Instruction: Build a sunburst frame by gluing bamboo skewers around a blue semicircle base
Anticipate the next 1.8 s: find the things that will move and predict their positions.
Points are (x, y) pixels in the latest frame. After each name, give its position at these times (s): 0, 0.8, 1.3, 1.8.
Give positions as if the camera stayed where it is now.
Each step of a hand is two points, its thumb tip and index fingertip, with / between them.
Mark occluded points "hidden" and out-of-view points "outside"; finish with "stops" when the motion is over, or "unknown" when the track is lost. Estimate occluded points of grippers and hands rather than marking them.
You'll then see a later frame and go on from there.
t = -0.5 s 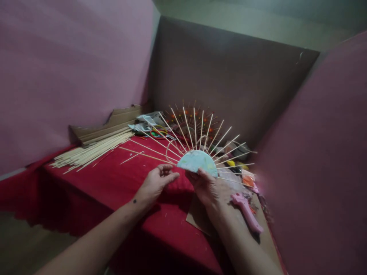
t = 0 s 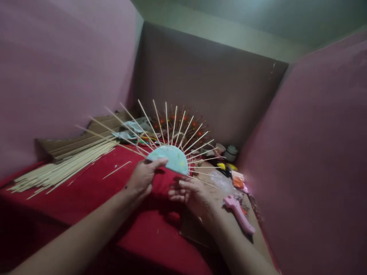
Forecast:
blue semicircle base with bamboo skewers: (169, 158) (154, 145) (147, 142) (145, 140)
length of jute twine: hidden (191, 155) (210, 142) (185, 159)
left hand: (169, 159)/(167, 159) (152, 144)/(152, 142) (145, 141)/(142, 140) (144, 140)/(141, 140)
right hand: (179, 185)/(174, 181) (192, 148)/(194, 153) (244, 138)/(239, 140) unknown

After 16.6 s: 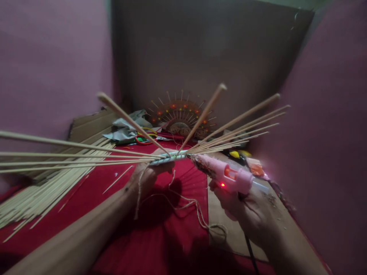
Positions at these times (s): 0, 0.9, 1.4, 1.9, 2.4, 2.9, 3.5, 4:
pink hot glue gun: (225, 173) (228, 171) (229, 170) (232, 172) (233, 175) (233, 175) (232, 175) (227, 182)
left hand: (163, 166)/(169, 170) (161, 166)/(170, 170) (157, 168)/(168, 172) (164, 166)/(170, 174) (164, 167)/(170, 176) (167, 166)/(170, 174) (174, 167)/(180, 166) (171, 170)/(177, 159)
right hand: (216, 184)/(208, 180) (216, 181)/(205, 160) (222, 181)/(210, 179) (223, 178)/(206, 166) (225, 184)/(206, 174) unknown

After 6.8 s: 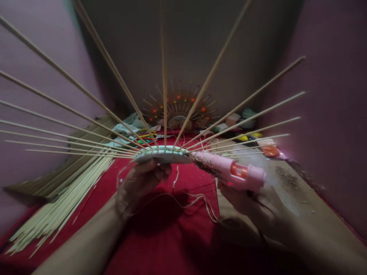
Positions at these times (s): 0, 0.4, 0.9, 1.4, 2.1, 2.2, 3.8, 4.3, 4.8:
blue semicircle base with bamboo skewers: (163, 155) (163, 154) (163, 154) (161, 153) (159, 150) (159, 151) (158, 149) stops
pink hot glue gun: (232, 172) (232, 171) (234, 172) (231, 171) (232, 171) (231, 171) hidden (225, 174) (224, 174)
left hand: (161, 160)/(160, 158) (161, 160)/(159, 157) (158, 158)/(158, 158) (157, 157)/(161, 156) (147, 153)/(154, 154) (148, 154)/(156, 153) (145, 148)/(156, 153) (140, 148)/(153, 149) (141, 149)/(154, 150)
right hand: (223, 183)/(202, 160) (222, 184)/(202, 164) (222, 184)/(204, 168) (221, 182)/(201, 171) (222, 183)/(201, 174) (222, 184)/(202, 176) unknown

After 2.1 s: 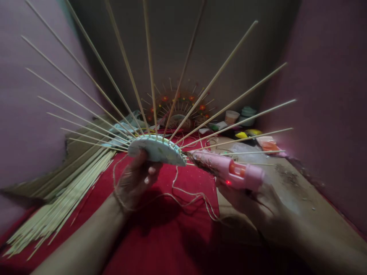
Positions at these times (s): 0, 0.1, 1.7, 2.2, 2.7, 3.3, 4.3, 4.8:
pink hot glue gun: (232, 170) (230, 170) hidden (225, 173) (224, 173) (223, 173) (223, 177) (223, 177)
left hand: (145, 153)/(152, 153) (146, 153)/(154, 153) (143, 147)/(154, 152) (137, 148)/(151, 148) stops

